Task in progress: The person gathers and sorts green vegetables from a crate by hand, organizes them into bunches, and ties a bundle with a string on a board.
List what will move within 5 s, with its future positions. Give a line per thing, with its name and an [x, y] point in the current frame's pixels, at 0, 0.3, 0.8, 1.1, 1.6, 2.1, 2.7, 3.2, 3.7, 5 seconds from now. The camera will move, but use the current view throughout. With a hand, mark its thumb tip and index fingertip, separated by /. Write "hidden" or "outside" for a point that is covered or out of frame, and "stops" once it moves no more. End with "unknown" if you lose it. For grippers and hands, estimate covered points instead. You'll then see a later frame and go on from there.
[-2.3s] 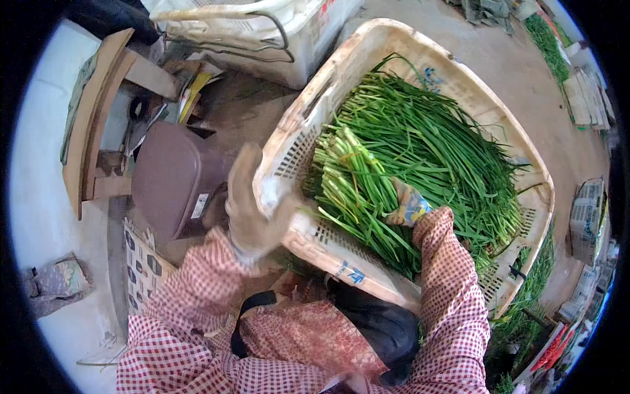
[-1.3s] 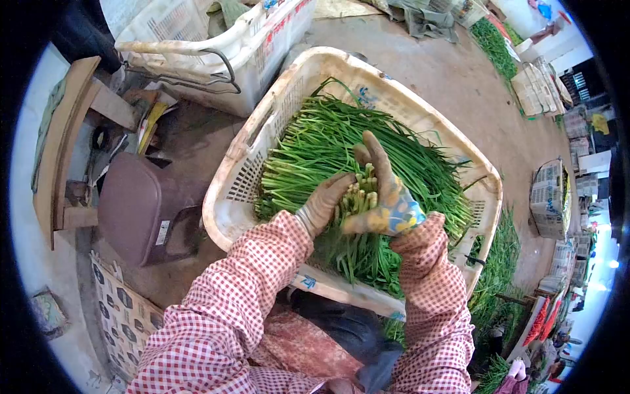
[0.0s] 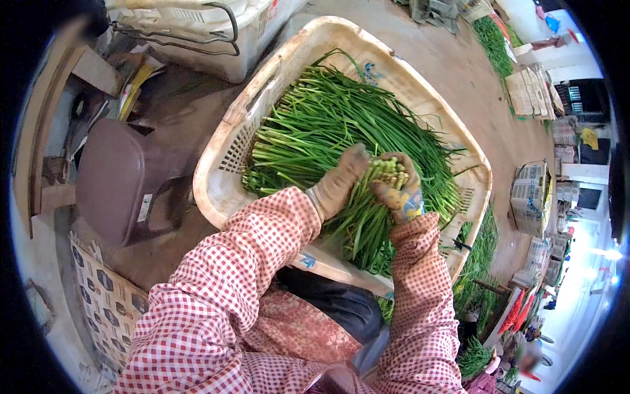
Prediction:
bunch of green chives: [374, 202] [386, 208] [378, 242] [361, 262] [387, 277] [430, 295] [495, 369] outside [428, 378] outside
broad-leafed weed sprig: hidden hidden [399, 210] [399, 210] [399, 210] [445, 192] [552, 285] hidden hidden hidden
left hand: [372, 170]/[369, 153] [377, 236]/[374, 169] [359, 261]/[397, 218] [342, 265]/[373, 255] [376, 205]/[380, 183] [456, 217]/[445, 209] [537, 298]/[559, 287] outside [464, 381]/[453, 373] outside
right hand: [371, 181]/[380, 157] [381, 210]/[397, 157] [365, 250]/[378, 222] [352, 271]/[348, 245] [375, 277]/[379, 268] [422, 299]/[434, 288] outside outside outside outside

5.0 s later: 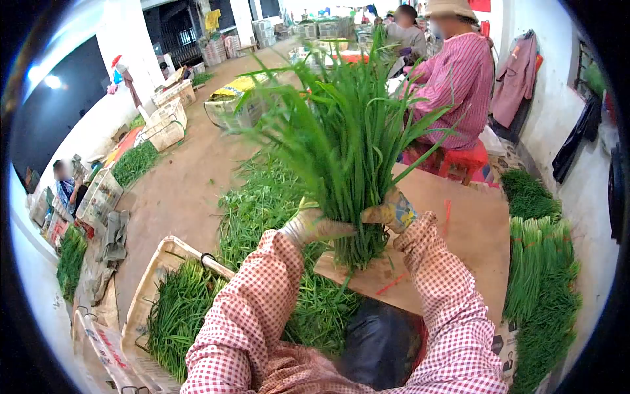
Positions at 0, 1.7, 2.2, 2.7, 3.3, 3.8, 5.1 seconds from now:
bunch of green chives: [354, 163] [308, 174] [215, 345] [225, 335] [254, 367] [267, 363] [286, 372]
left hand: [354, 239]/[361, 204] [180, 336]/[172, 327] [217, 319]/[248, 324] [229, 350]/[248, 340] outside/[261, 375] outside/[270, 378] [271, 376]/[289, 372]
right hand: [362, 211]/[350, 174] [311, 152]/[287, 144] [214, 359]/[183, 362] outside/[224, 390] [278, 360]/[274, 331] [326, 291]/[324, 294] [284, 341]/[286, 341]

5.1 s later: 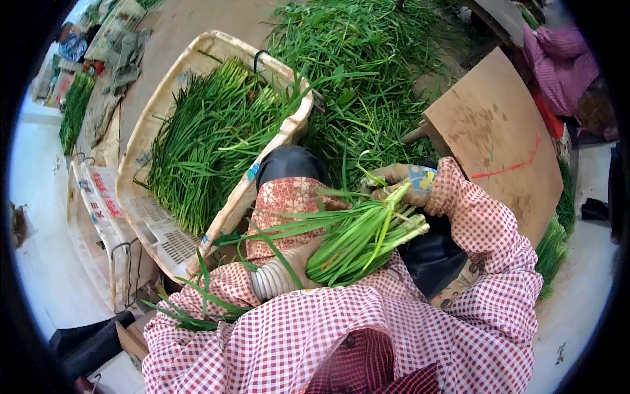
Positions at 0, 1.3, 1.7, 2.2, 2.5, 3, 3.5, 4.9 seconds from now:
bunch of green chives: [356, 241] [353, 243] [352, 244] [318, 229] [319, 227] [316, 223] [320, 222] hidden
small handful of loose chive stalks: [372, 180] [423, 127] [345, 196] [481, 119] [388, 170] [418, 131] [354, 123] [368, 150]
left hand: [339, 246]/[354, 241] [337, 298]/[353, 245] [344, 297]/[343, 240] [302, 295]/[316, 247] [304, 290]/[315, 243] [299, 279]/[306, 240] [315, 284]/[310, 244] unknown
right hand: [372, 196]/[364, 195] [431, 155]/[418, 151] [370, 222]/[376, 193] [451, 129]/[439, 129] [379, 215]/[383, 174] [401, 167]/[406, 149] [356, 200]/[361, 159] [368, 195]/[367, 181]

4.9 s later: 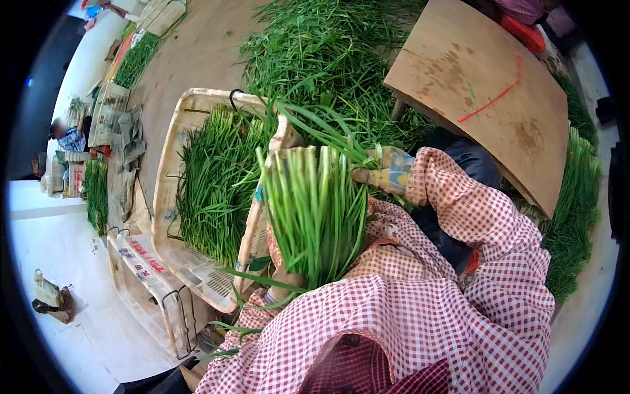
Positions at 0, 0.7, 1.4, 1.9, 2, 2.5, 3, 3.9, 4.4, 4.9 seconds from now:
red string: [502, 94] [502, 94] [515, 78] [526, 113] stops
small handful of loose chive stalks: [340, 138] [333, 120] hidden hidden hidden hidden hidden hidden hidden hidden
right hand: [353, 177]/[353, 167] [330, 145]/[319, 154] [483, 98]/[490, 78] [358, 213]/[355, 178] [333, 220]/[327, 183] [401, 105]/[393, 110] [339, 205]/[334, 187] [319, 177]/[310, 173] [340, 119]/[344, 117] [336, 165]/[330, 154]

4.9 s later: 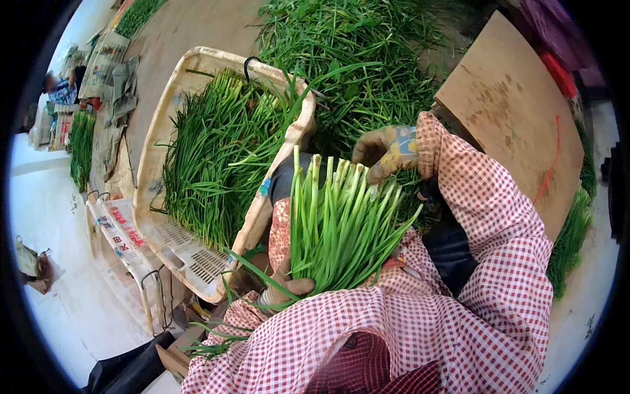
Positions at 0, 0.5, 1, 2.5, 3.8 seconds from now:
bunch of green chives: [337, 231] [331, 233] [335, 228] [344, 229] [377, 245]
left hand: [311, 285]/[313, 244] [311, 288]/[306, 244] [310, 285]/[304, 242] [317, 289]/[314, 244] [340, 294]/[353, 223]
right hand: [368, 179]/[360, 162] [359, 207]/[366, 194] [386, 74]/[393, 59] [377, 78]/[378, 75] [426, 148]/[388, 145]

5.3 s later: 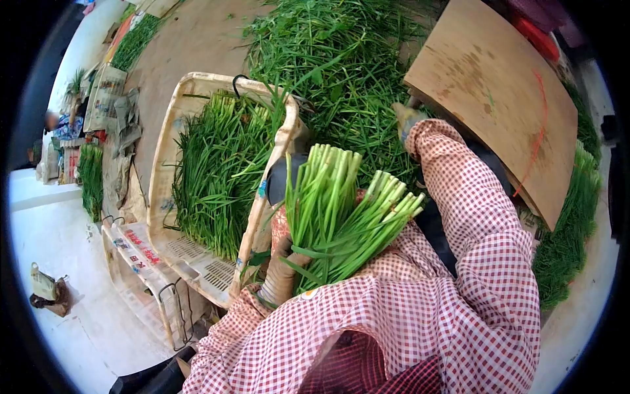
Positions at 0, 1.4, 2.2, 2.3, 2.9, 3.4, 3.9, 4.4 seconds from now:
bunch of green chives: [335, 225] [357, 226] [338, 230] [340, 229] [367, 242] [353, 238] [355, 212] [348, 211]
left hand: [309, 252]/[307, 232] [336, 263]/[333, 232] [305, 263]/[305, 234] [302, 266]/[304, 233] [341, 226]/[347, 199] [290, 162]/[282, 119] [382, 239]/[349, 152] [376, 248]/[336, 152]
right hand: [394, 114]/[399, 120] [320, 181]/[330, 191] [378, 196]/[367, 192] [364, 157]/[329, 166] [408, 156]/[364, 141] [396, 142]/[374, 157] [389, 133]/[354, 147] [375, 168]/[353, 134]

